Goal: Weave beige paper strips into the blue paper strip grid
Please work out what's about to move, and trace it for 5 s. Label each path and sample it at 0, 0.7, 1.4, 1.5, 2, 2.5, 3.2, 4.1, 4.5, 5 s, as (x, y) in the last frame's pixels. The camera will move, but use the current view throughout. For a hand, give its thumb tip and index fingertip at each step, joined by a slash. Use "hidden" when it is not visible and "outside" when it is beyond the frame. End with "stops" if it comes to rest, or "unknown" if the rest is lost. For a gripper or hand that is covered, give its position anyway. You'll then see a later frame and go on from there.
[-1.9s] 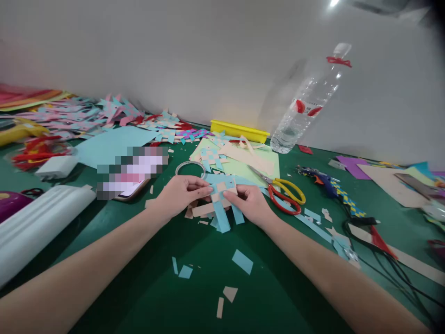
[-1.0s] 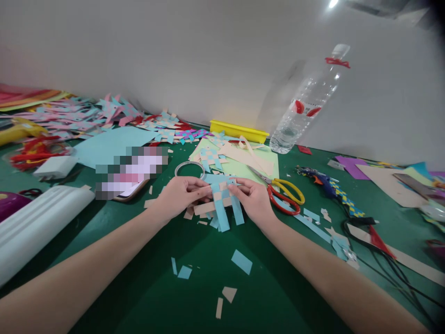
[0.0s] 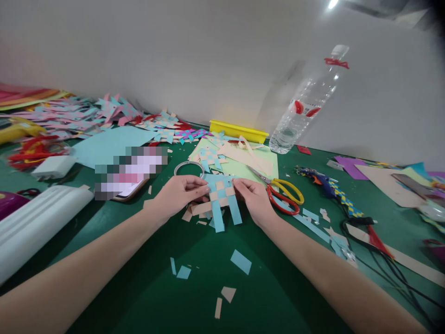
woven blue and beige paper strip grid: (221, 195) (213, 209) (210, 213) (209, 214) (218, 202) (217, 204) (217, 203) (216, 204) (216, 204) (217, 198)
short beige paper strip offcut: (188, 213) (180, 236) (179, 246) stops
left hand: (212, 189)/(210, 190) (216, 197)/(214, 195) (216, 198)/(214, 197) (217, 198)/(215, 197) (211, 200)/(212, 194) (213, 200)/(213, 198) (214, 198)/(214, 196) (215, 198)/(216, 199) (215, 199)/(214, 201) (214, 194)/(211, 197)
right hand: (235, 180)/(226, 183) (224, 193)/(220, 192) (218, 204)/(217, 199) (217, 204)/(217, 200) (228, 190)/(226, 186) (226, 192)/(225, 188) (227, 191)/(225, 187) (225, 193)/(225, 188) (225, 193)/(225, 189) (218, 200)/(216, 192)

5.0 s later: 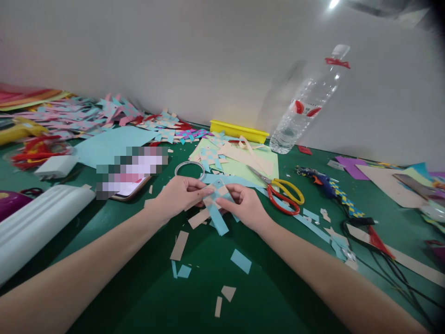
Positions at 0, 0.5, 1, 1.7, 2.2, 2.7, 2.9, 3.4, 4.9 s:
woven blue and beige paper strip grid: (217, 198) (222, 193) (225, 187) (224, 189) (223, 192) (224, 200) (224, 200) (224, 201) (219, 192)
left hand: (214, 193)/(212, 197) (215, 184)/(215, 183) (217, 202)/(210, 201) (215, 186)/(213, 184) (213, 187)/(210, 189) (215, 188)/(214, 191) (214, 187)/(213, 194) (215, 187)/(212, 194) (211, 187)/(209, 186)
right hand: (218, 200)/(216, 191) (217, 203)/(218, 199) (220, 200)/(221, 198) (220, 200)/(221, 196) (218, 204)/(217, 198) (225, 191)/(225, 199) (225, 190)/(223, 197) (224, 191)/(231, 202) (225, 196)/(223, 195)

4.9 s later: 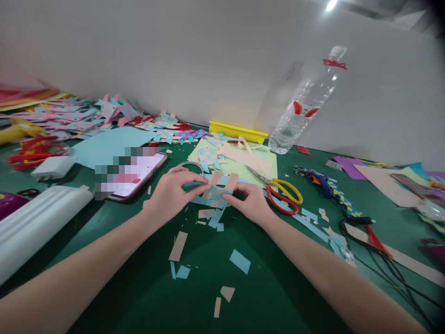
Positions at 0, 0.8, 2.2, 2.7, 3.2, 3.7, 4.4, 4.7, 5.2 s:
left hand: (210, 187)/(208, 186) (210, 189)/(208, 191) (210, 191)/(209, 192) (212, 192)/(210, 192) (212, 196)/(215, 195) (213, 200)/(214, 202) (213, 189)/(209, 195) (216, 196)/(213, 199) (209, 188)/(207, 191)
right hand: (224, 196)/(222, 195) (228, 189)/(223, 189) (225, 194)/(221, 187) (225, 193)/(220, 191) (225, 201)/(219, 196) (224, 203)/(218, 200) (225, 196)/(223, 183) (225, 194)/(223, 197) (224, 198)/(222, 176)

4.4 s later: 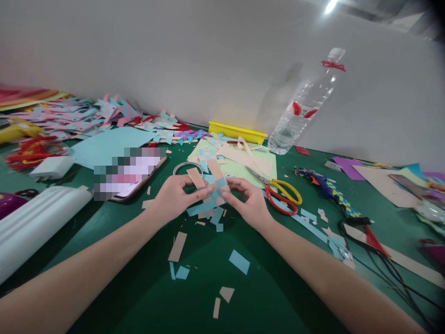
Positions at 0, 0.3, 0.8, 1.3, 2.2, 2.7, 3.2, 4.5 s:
woven blue and beige paper strip grid: (213, 194) (214, 198) (211, 198) (209, 202) (208, 206) (214, 194) stops
right hand: (225, 196)/(223, 183) (224, 194)/(222, 197) (224, 198)/(221, 176) (222, 202)/(217, 182) (221, 204)/(215, 193) (228, 193)/(225, 182) (227, 193)/(224, 190) (224, 196)/(231, 199)

